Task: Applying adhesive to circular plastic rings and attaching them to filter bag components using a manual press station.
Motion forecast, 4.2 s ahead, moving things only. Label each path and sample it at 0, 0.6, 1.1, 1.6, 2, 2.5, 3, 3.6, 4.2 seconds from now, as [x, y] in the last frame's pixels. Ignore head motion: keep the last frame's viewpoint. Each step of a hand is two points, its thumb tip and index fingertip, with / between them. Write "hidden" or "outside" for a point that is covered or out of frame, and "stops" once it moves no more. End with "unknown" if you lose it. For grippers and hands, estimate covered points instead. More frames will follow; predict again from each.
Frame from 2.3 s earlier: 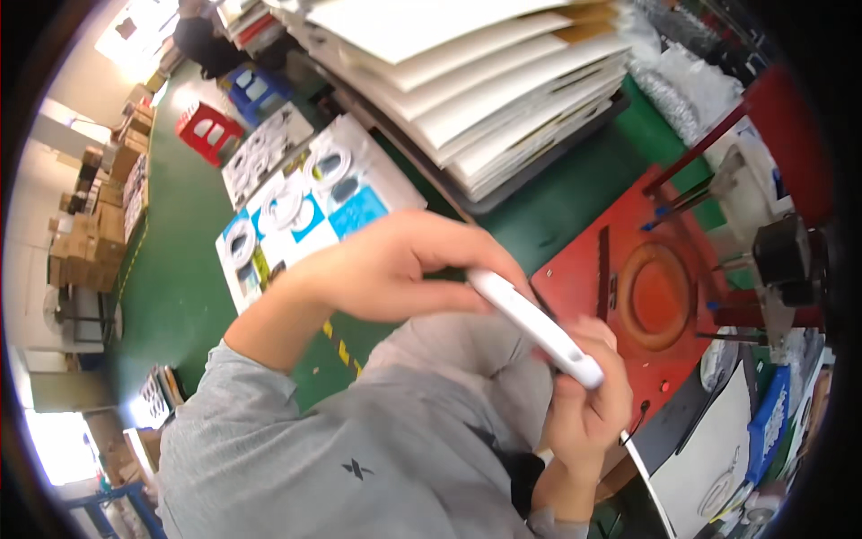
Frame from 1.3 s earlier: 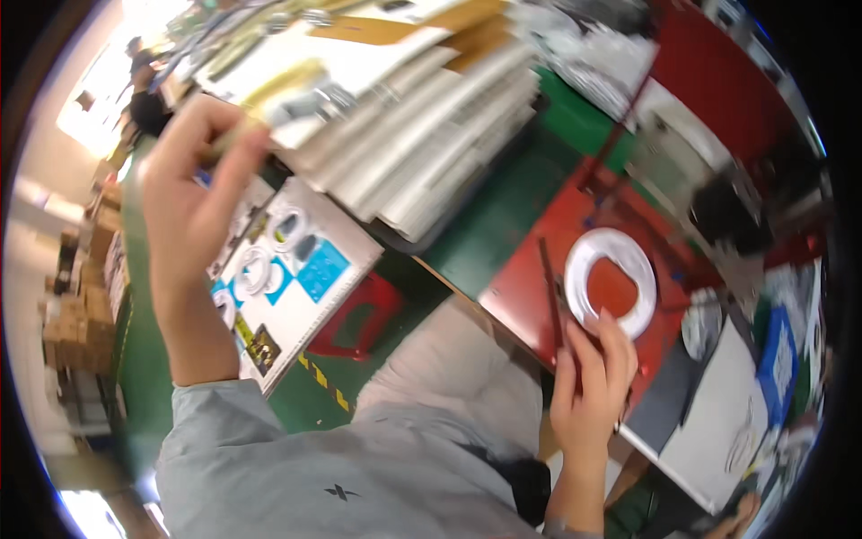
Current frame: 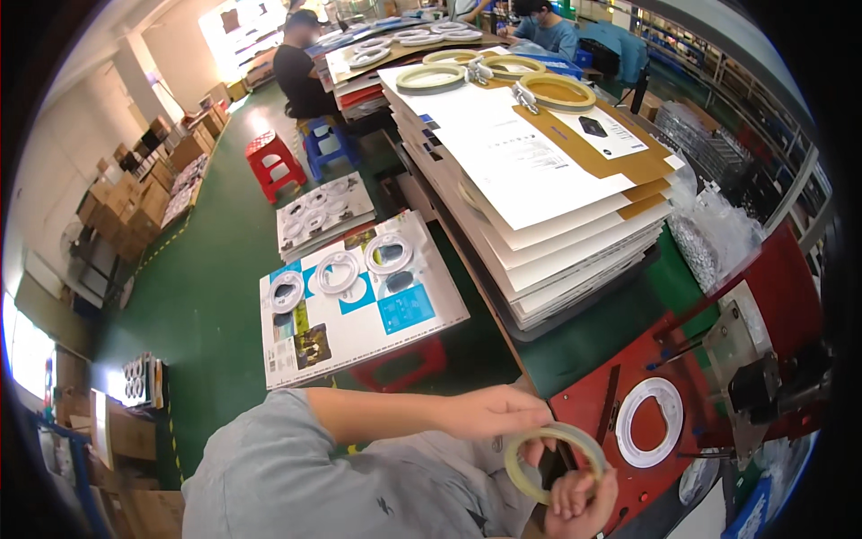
yellowish toothed ring with gray strap and clasp: [556, 465] [610, 497] [590, 490] [575, 486] [576, 484] [575, 505] [639, 501] [618, 500] [601, 515]
black applicator brush: hidden hidden [682, 510] [692, 510] [702, 481] [695, 514] [667, 532] [647, 489] outside
left hand: [543, 421]/[542, 443] [567, 481]/[591, 465] [550, 465]/[575, 448] [541, 459]/[563, 442] [542, 456]/[564, 442] [555, 457]/[584, 447] [625, 440]/[655, 443] [603, 431]/[639, 429] [585, 492]/[594, 504]
right hand: [614, 466]/[582, 486] [665, 507]/[632, 523] [683, 523]/[684, 520] [679, 526]/[680, 529] [695, 503]/[697, 502] [684, 535]/[685, 529] outside [649, 538]/[669, 520] outside

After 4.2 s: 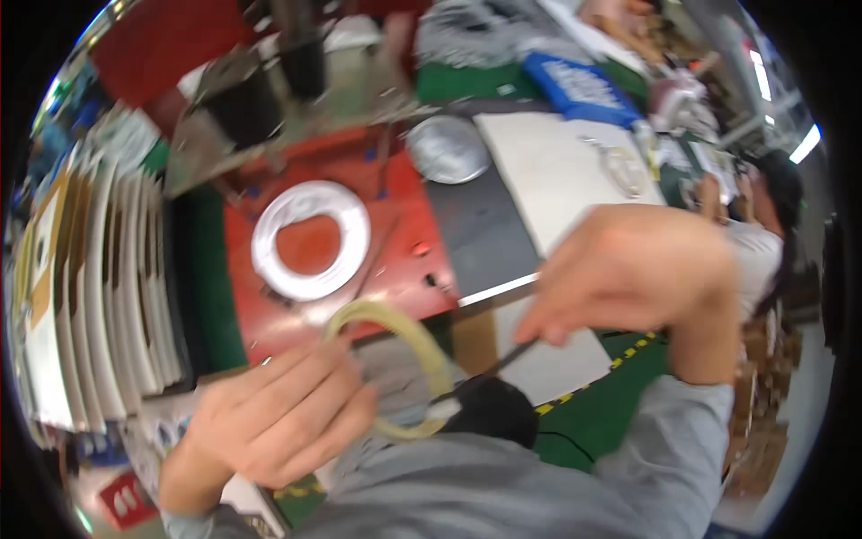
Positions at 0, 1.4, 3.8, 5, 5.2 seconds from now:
white plastic ring housing: [311, 240] [311, 240] [335, 228] [309, 240] [309, 240]
yellowish toothed ring with gray strap and clasp: [387, 371] [342, 253] [337, 213] [313, 218] [313, 218]
black applicator brush: [493, 369] [515, 195] stops
left hand: [335, 394]/[352, 392] [280, 270]/[267, 267] [375, 224]/[334, 196] [257, 300]/[232, 276] [275, 293]/[265, 274]
right hand: [561, 344]/[530, 335] [311, 329]/[317, 294] unknown

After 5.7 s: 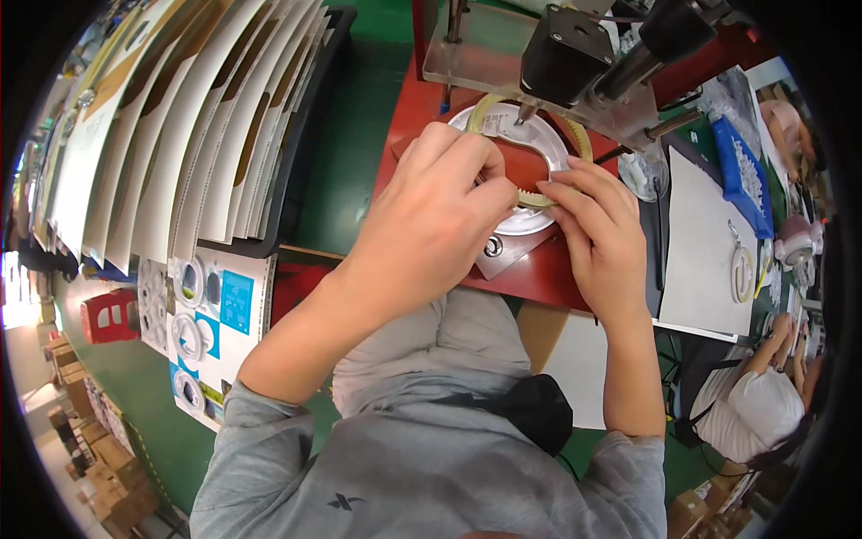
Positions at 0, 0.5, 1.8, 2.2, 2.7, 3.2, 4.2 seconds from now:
yellowish toothed ring with gray strap and clasp: [528, 151] [514, 153] [515, 155] [513, 164] [507, 166] [508, 162] [521, 167]
left hand: [494, 210]/[500, 200] [472, 221]/[480, 212] [452, 237]/[472, 205] [444, 242]/[466, 205] [458, 173]/[451, 148] [467, 143]/[476, 122] [473, 139]/[483, 130]
right hand: [558, 211]/[550, 186] [544, 219]/[526, 192] [540, 221]/[530, 196] [524, 231]/[515, 204] [519, 230]/[509, 204] [528, 233]/[515, 200] [530, 169]/[562, 120]

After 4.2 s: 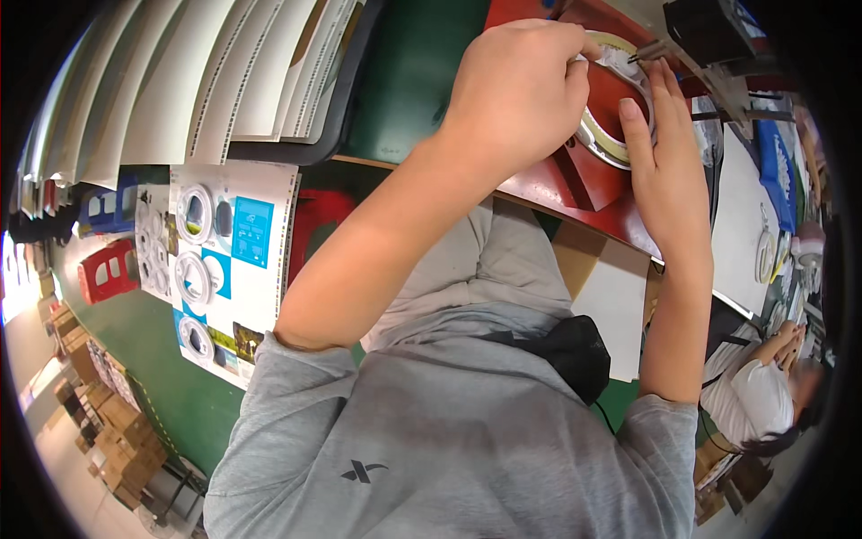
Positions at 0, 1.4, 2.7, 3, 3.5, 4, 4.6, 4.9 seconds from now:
white plastic ring housing: [616, 104] [616, 104] [601, 98] [615, 100] [584, 79] [644, 144] [707, 239] [748, 230]
yellowish toothed ring with gray strap and clasp: [617, 100] [605, 95] [602, 98] [617, 102] [597, 78] [642, 142] [714, 243] [749, 230]
left hand: [578, 59]/[586, 53] [576, 54]/[583, 53] [564, 62]/[537, 37] [580, 84]/[561, 81] [575, 192]/[566, 145] [598, 199]/[585, 166] [642, 302]/[652, 270] [585, 378]/[589, 370]

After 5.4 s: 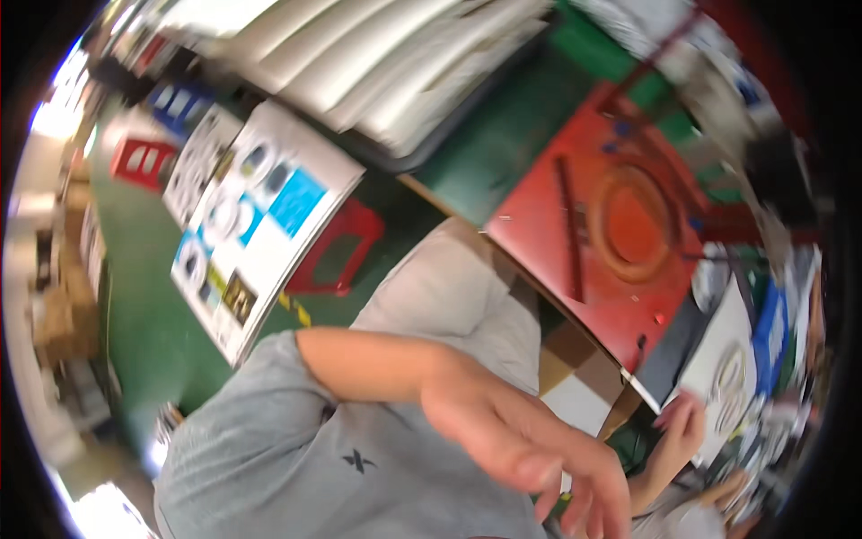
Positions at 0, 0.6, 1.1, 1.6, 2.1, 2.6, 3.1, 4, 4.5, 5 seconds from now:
white plastic ring housing: [228, 217] [228, 217] [227, 215] [375, 247] [634, 220] stops
yellowish toothed ring with gray strap and clasp: hidden hidden hidden hidden hidden hidden outside [603, 322] [609, 366] [565, 345]
left hand: [556, 493]/outside [248, 416]/[392, 421] [239, 234]/[232, 218] [331, 244]/[350, 200] [599, 271]/[625, 264] unknown
right hand: [685, 398]/[675, 391] [455, 361]/[447, 347] [468, 337]/[461, 335] [478, 345]/[469, 339] [636, 324]/[638, 304] [536, 332]/[572, 280] [473, 349]/[473, 332] [645, 346]/[639, 328] [622, 387]/[648, 375] [690, 343]/[695, 344]

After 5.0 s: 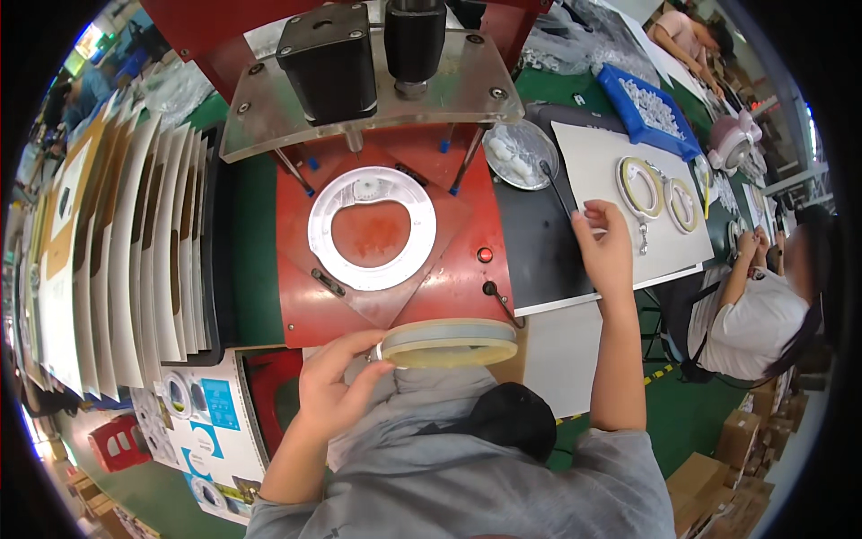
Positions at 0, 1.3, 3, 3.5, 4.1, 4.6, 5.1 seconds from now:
black applicator brush: [563, 202] [554, 174] [485, 285] [517, 330] [612, 243] [564, 202] [564, 202]
yellowish toothed ring with gray strap and clasp: [447, 344] [439, 361] [434, 359] [414, 383] [413, 379] [358, 322] [378, 240]
left hand: [387, 364]/[377, 335] [383, 366]/[387, 339] [353, 327]/[360, 288] [360, 365]/[336, 338] [349, 395]/[358, 378] [285, 340]/[274, 300] [338, 245]/[316, 246]
right hand: [573, 215]/[581, 208] [579, 189]/[577, 187] [544, 300]/[529, 276] [609, 356]/[590, 318] [640, 253]/[614, 244] [583, 216]/[587, 203] [368, 298]/[374, 270]

